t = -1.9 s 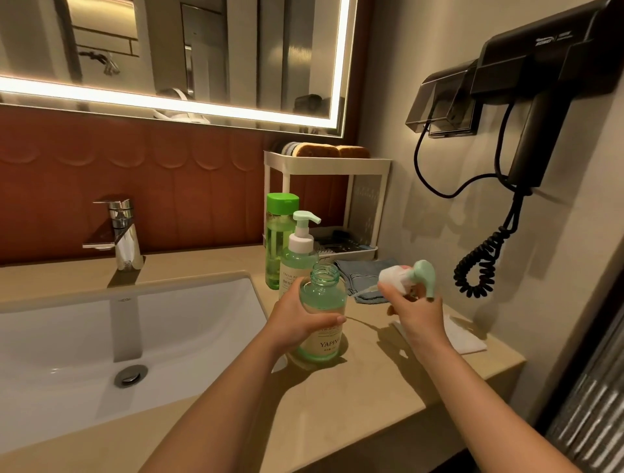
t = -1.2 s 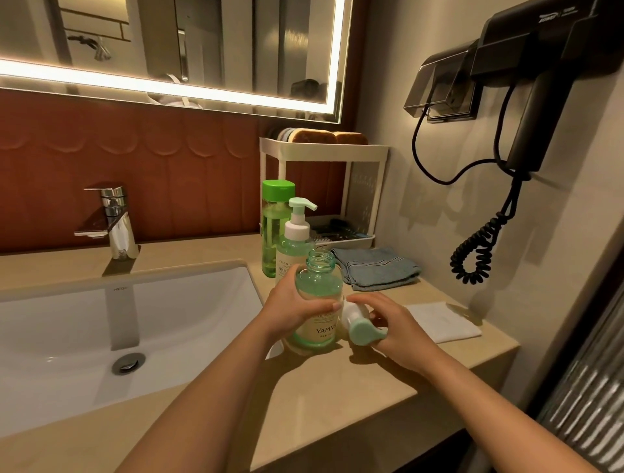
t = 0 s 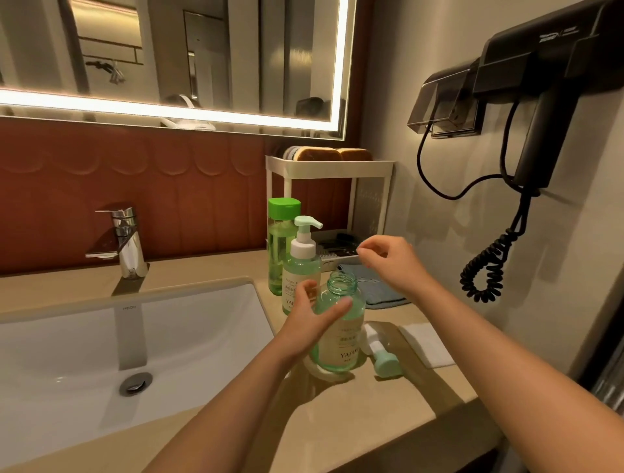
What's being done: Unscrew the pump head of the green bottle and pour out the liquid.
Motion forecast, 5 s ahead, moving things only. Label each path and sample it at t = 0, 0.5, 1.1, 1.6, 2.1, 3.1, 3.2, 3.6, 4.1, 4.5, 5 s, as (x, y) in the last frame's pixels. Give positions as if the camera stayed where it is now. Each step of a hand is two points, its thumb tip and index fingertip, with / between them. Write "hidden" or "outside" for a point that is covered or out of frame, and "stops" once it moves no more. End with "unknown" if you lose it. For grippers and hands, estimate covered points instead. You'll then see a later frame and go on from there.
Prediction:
pale green labelled soap bottle: (299, 278) (300, 285) (293, 286) (267, 273) (224, 312) (236, 312) (245, 305) (259, 307) (259, 330) (258, 335) (245, 324)
white and mint pump head: (304, 239) (302, 236) (290, 229) (262, 192) (229, 207) (244, 207) (251, 200) (259, 196) (294, 183) (310, 168) (335, 170)
left hand: (351, 298)/(321, 278) (317, 276)/(291, 248) (313, 269)/(289, 251) (290, 254)/(281, 231) (266, 282)/(245, 250) (286, 284)/(246, 247) (290, 279)/(250, 238) (299, 275)/(260, 252) (301, 303)/(267, 268) (298, 310)/(263, 274) (284, 297)/(246, 267)
right hand: (356, 248)/(351, 250) (292, 253)/(299, 243) (271, 251)/(288, 240) (237, 215)/(257, 210) (191, 234)/(242, 239) (204, 227)/(240, 224) (201, 226)/(258, 220) (235, 223)/(254, 215) (283, 182)/(292, 195) (300, 165)/(304, 176) (325, 165)/(336, 174)

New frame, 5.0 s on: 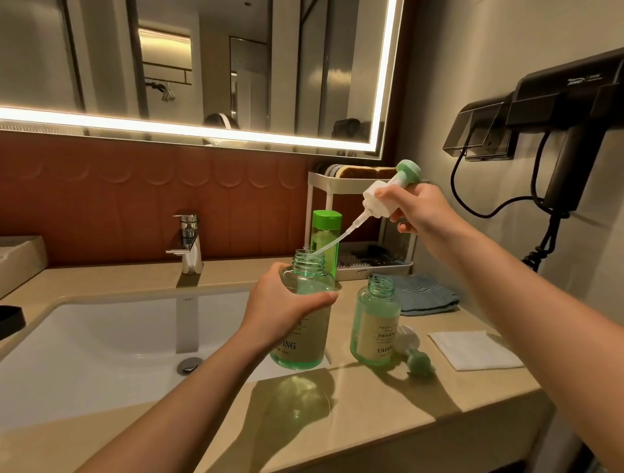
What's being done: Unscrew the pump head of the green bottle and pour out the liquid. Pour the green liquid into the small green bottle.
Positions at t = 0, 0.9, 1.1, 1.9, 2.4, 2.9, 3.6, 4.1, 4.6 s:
pale green labelled soap bottle: (303, 313) (318, 299) (324, 300) (336, 300) stops
white and mint pump head: (387, 192) (434, 239) (439, 272) (404, 300) (408, 308) stops
tall bright green bottle: (326, 253) (326, 253) (326, 253) (326, 253) (326, 253) (326, 253) (320, 255) (274, 251) (248, 308)
green square bottle cap: (327, 219) (327, 219) (327, 219) (327, 219) (327, 219) (327, 219) (319, 219) (274, 204) (255, 242)
left hand: (338, 291)/(304, 267) (349, 283)/(318, 259) (353, 285)/(324, 264) (359, 288)/(330, 266) (360, 288)/(327, 265) (315, 244)/(312, 251) (319, 254)/(301, 240) (297, 241)/(274, 230) (277, 303)/(262, 276)
right hand: (376, 186)/(385, 194) (422, 237)/(431, 240) (420, 265)/(434, 273) (398, 301)/(397, 308) (414, 300)/(412, 305) (348, 229)/(357, 219) (307, 225)/(319, 211) (259, 210)/(268, 190) (229, 247)/(240, 235)

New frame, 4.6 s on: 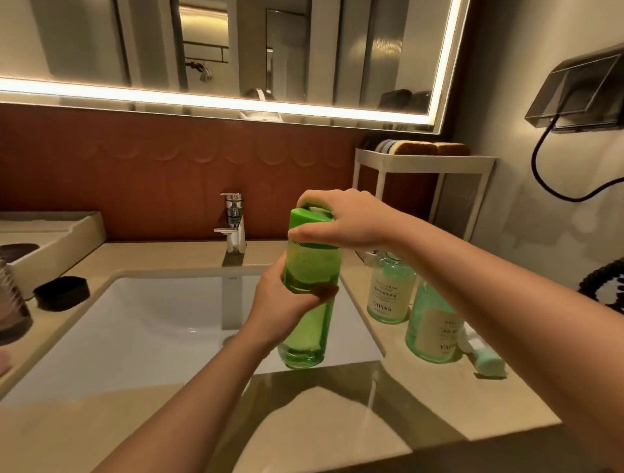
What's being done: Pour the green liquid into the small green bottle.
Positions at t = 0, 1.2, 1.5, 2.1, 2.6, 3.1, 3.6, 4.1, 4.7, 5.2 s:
tall bright green bottle: (309, 295) (330, 300) (325, 300) (316, 305) (337, 313) (434, 290) (555, 301) (556, 318) (541, 310) (540, 305)
green square bottle cap: (313, 223) (348, 227) (361, 205) (410, 373) (414, 385) stops
left hand: (334, 291)/(317, 261) (359, 294)/(336, 261) (353, 298)/(332, 262) (342, 294)/(319, 263) (364, 299)/(342, 262) (462, 274)/(424, 228) (443, 253)/(434, 244) (475, 319)/(429, 270) (464, 320)/(428, 270) (463, 319)/(426, 271)
right hand: (287, 227)/(295, 215) (333, 242)/(325, 215) (358, 233)/(327, 185) (381, 388)/(419, 365) (386, 361)/(416, 308) (375, 304)/(427, 227) (479, 296)/(525, 240) (503, 329)/(534, 262) (508, 331)/(505, 260) (514, 328)/(501, 255)

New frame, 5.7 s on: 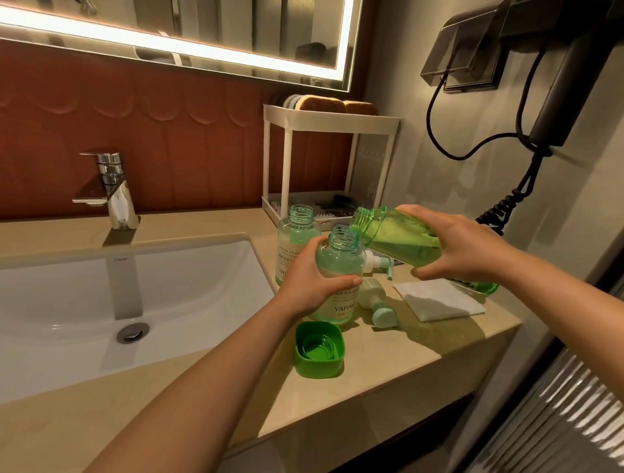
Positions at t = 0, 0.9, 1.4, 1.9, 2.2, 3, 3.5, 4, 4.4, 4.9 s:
tall bright green bottle: (421, 248) (429, 242) (429, 241) (432, 238) (432, 237) (432, 233) stops
right hand: (408, 272)/(392, 202) (417, 264)/(396, 197) (418, 263)/(396, 197) (419, 261)/(397, 194) (420, 261)/(397, 195) (420, 257)/(395, 192) (420, 257)/(394, 191) stops

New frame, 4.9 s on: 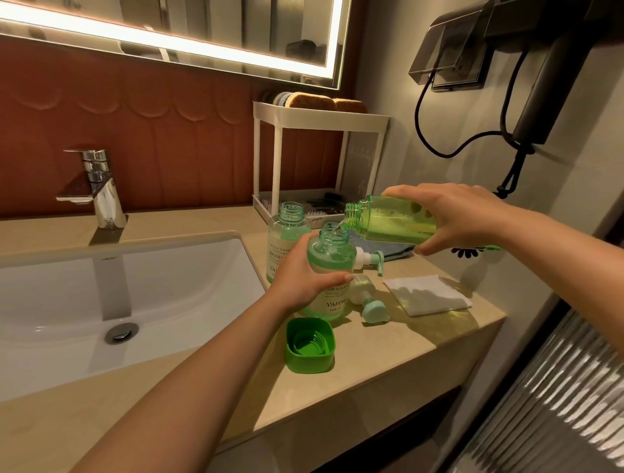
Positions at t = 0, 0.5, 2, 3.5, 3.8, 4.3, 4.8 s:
tall bright green bottle: (419, 224) (417, 228) (358, 211) (354, 194) stops
left hand: (350, 275)/(324, 232) (353, 274)/(325, 232) (308, 234)/(283, 205) stops
right hand: (407, 249)/(380, 185) (405, 252)/(380, 187) (351, 233)/(336, 175) (355, 218)/(320, 168) stops

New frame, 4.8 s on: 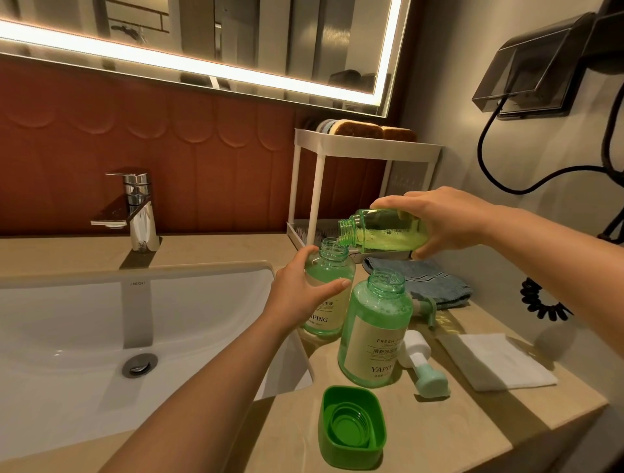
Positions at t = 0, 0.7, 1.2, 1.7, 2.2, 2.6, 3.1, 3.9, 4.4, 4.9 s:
tall bright green bottle: (408, 230) (408, 229) (408, 227) (408, 226) (407, 224) (406, 220) (403, 211) (393, 188) (388, 181) (384, 177)
right hand: (407, 257)/(368, 200) (407, 257)/(368, 199) (408, 256)/(369, 199) (411, 253)/(369, 197) (409, 249)/(366, 194) (408, 245)/(363, 191) (402, 235)/(352, 186) (395, 209)/(332, 180) (392, 199)/(325, 181) (388, 194)/(323, 179)

